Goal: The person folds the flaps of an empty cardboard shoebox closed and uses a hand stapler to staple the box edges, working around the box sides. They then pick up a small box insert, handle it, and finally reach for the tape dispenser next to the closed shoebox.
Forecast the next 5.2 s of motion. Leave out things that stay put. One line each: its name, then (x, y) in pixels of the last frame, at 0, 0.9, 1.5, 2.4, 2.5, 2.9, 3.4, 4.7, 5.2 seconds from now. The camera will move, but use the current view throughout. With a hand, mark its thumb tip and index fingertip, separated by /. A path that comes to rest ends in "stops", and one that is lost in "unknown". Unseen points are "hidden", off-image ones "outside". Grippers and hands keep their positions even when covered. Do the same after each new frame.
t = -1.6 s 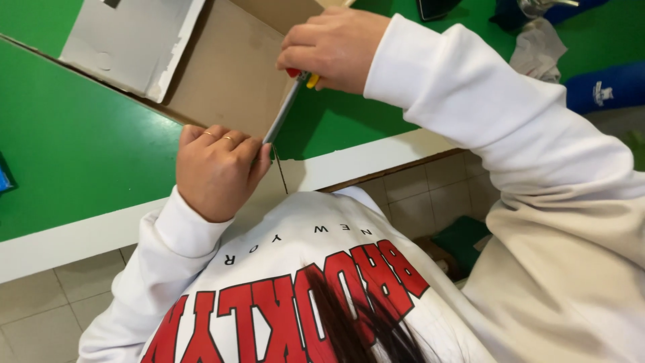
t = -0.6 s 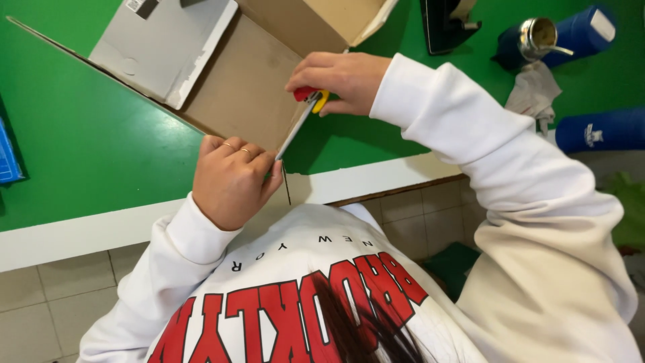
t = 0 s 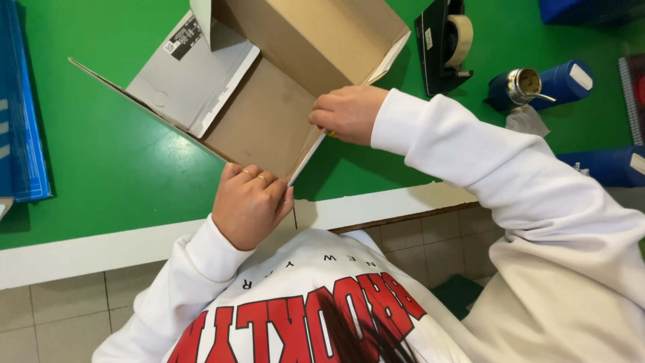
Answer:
cardboard shoebox: (257, 86) (258, 79) (220, 59) (222, 104) (217, 102) (217, 136) (219, 150) (214, 148) (220, 139)
red and yellow mini stapler: (329, 131) (402, 130) (394, 157) stops
left hand: (289, 189)/(282, 187) (240, 190)/(226, 143) (295, 164)/(281, 161) (296, 134)/(275, 120) (294, 153)/(277, 138) (258, 272)/(266, 256) (255, 274)/(258, 253) (143, 218)/(152, 209) (173, 203)/(175, 193)
right hand: (333, 133)/(315, 122) (389, 143)/(399, 111) (337, 175)/(347, 150) (332, 173)/(338, 153) (339, 171)/(340, 150) (336, 167)/(345, 144) (325, 196)/(315, 160) (350, 233)/(324, 234) (337, 238)/(313, 236)

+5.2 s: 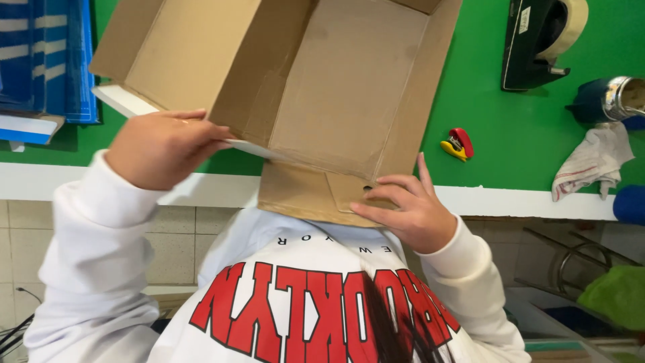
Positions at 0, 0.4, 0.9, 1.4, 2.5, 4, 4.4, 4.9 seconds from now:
cardboard shoebox: (282, 86) (283, 83) (282, 81) (280, 79) (287, 74) (288, 79) (282, 85) (301, 81)
left hand: (221, 146)/(224, 136) (280, 166)/(285, 164) (318, 173)/(291, 168) (312, 179)/(317, 162) (267, 152)/(281, 136) (238, 146)/(249, 106) (244, 159)/(250, 137) (257, 161)/(273, 134)
right hand: (378, 217)/(355, 210) (364, 192)/(357, 189) (360, 182)/(368, 178) (351, 187)/(358, 176) (350, 180)/(352, 170) (317, 168)/(301, 151) (278, 168)/(280, 148) (282, 168)/(283, 158)

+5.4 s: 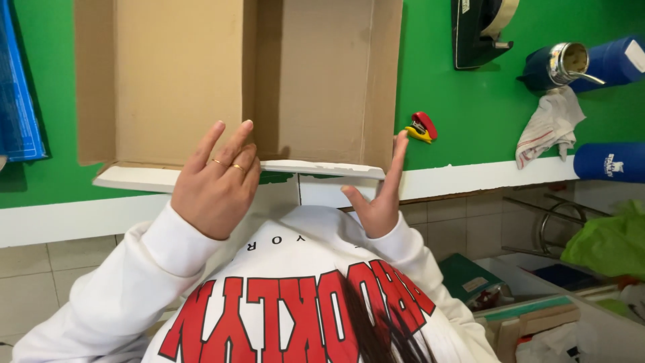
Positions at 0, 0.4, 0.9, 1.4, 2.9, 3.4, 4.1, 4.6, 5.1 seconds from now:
cardboard shoebox: (247, 86) (239, 83) (234, 81) (229, 84) (231, 99) (233, 99) (235, 95) (230, 83) (237, 64)
red and yellow mini stapler: (421, 127) (421, 127) (421, 127) (422, 136) (371, 183) (346, 189) (346, 201) (398, 205) (422, 206)
left hand: (250, 168)/(251, 159) (316, 181)/(335, 147) (337, 173)/(329, 170) (336, 161)/(326, 161) (339, 161)/(327, 159) (340, 162)/(327, 158) (340, 163)/(327, 160) (335, 165)/(339, 147) (336, 158)/(338, 153)
right hand: (341, 188)/(398, 142) (353, 187)/(409, 144) (371, 190)/(402, 137) (411, 145)/(432, 120) (362, 189)/(376, 145) (350, 184)/(370, 163) (358, 191)/(368, 159) (377, 194)/(387, 177) (384, 182)/(393, 176)

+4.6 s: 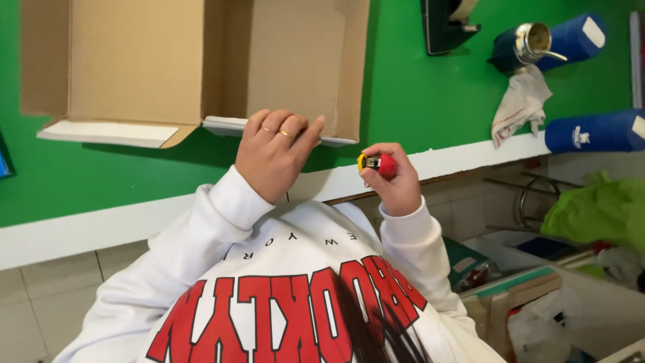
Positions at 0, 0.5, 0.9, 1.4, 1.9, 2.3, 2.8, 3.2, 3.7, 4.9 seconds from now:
cardboard shoebox: (202, 69) (212, 50) (360, 125) stops
red and yellow mini stapler: (378, 164) (404, 168) (406, 160) (421, 140) stops
wooden drawer: hidden hidden (436, 173) (381, 154) (374, 165) (373, 175) (366, 176) (384, 191) (393, 195) (463, 181)
small blue staple box: hidden hidden hidden hidden (336, 165) (336, 165) (339, 208) (350, 217) (353, 216) (374, 178)
left hand: (316, 143)/(318, 124) (316, 136)/(317, 130) (312, 156)/(324, 133) (276, 170)/(271, 148) (251, 149)/(255, 141) (265, 154)/(271, 143) (339, 221)/(346, 202) (356, 224)/(363, 209) (365, 229)/(376, 212) (386, 190)/(402, 172)
right hand: (361, 171)/(369, 153) (367, 161)/(376, 155) (364, 154)/(391, 134) (397, 152)/(378, 148) (399, 180)/(382, 178) (408, 219)/(391, 214) (422, 223)/(401, 208) (434, 224)/(412, 200) (434, 225)/(409, 199) (391, 194)/(405, 172)

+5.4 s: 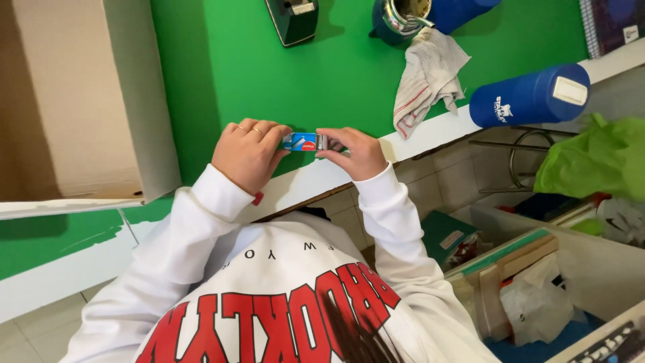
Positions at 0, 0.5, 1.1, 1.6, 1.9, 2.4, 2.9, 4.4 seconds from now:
left hand: (286, 154)/(287, 133) (283, 155)/(286, 123) (298, 145)/(309, 130) (303, 142)/(315, 136) (302, 144)/(314, 137) (300, 144)/(306, 138) (302, 144)/(309, 141) (316, 137)/(313, 132)
right hand: (319, 157)/(321, 130) (327, 151)/(326, 123) (337, 140)/(335, 134) (336, 138)/(332, 134) (339, 138)/(331, 133) (341, 139)/(331, 135) (334, 140)/(331, 136) (328, 141)/(329, 126)

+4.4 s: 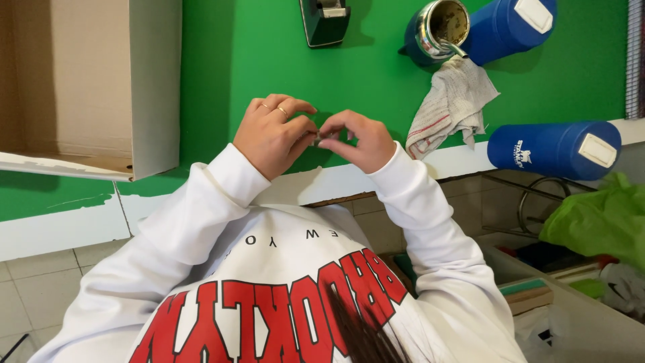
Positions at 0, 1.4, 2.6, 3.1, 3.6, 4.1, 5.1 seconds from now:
wooden drawer: hidden hidden hidden hidden hidden (344, 184) (270, 152)
small blue staple box: (314, 138) (299, 137) (306, 139) (309, 140) (306, 151) (267, 214) (269, 229)
strip of staples: (326, 136) hidden (326, 120) (326, 120) (326, 120) (326, 120) hidden
left hand: (311, 139)/(309, 133) (281, 138)/(291, 125) (289, 148)/(296, 126) (294, 149)/(301, 126) (291, 161)/(300, 139) (246, 239)/(262, 198) (200, 186)/(218, 181)
right hand: (324, 146)/(327, 130) (325, 144)/(320, 138) (321, 151)/(322, 142) (326, 152)/(327, 141) (315, 158)/(317, 138) (289, 219)/(292, 198) (274, 246)/(286, 236)

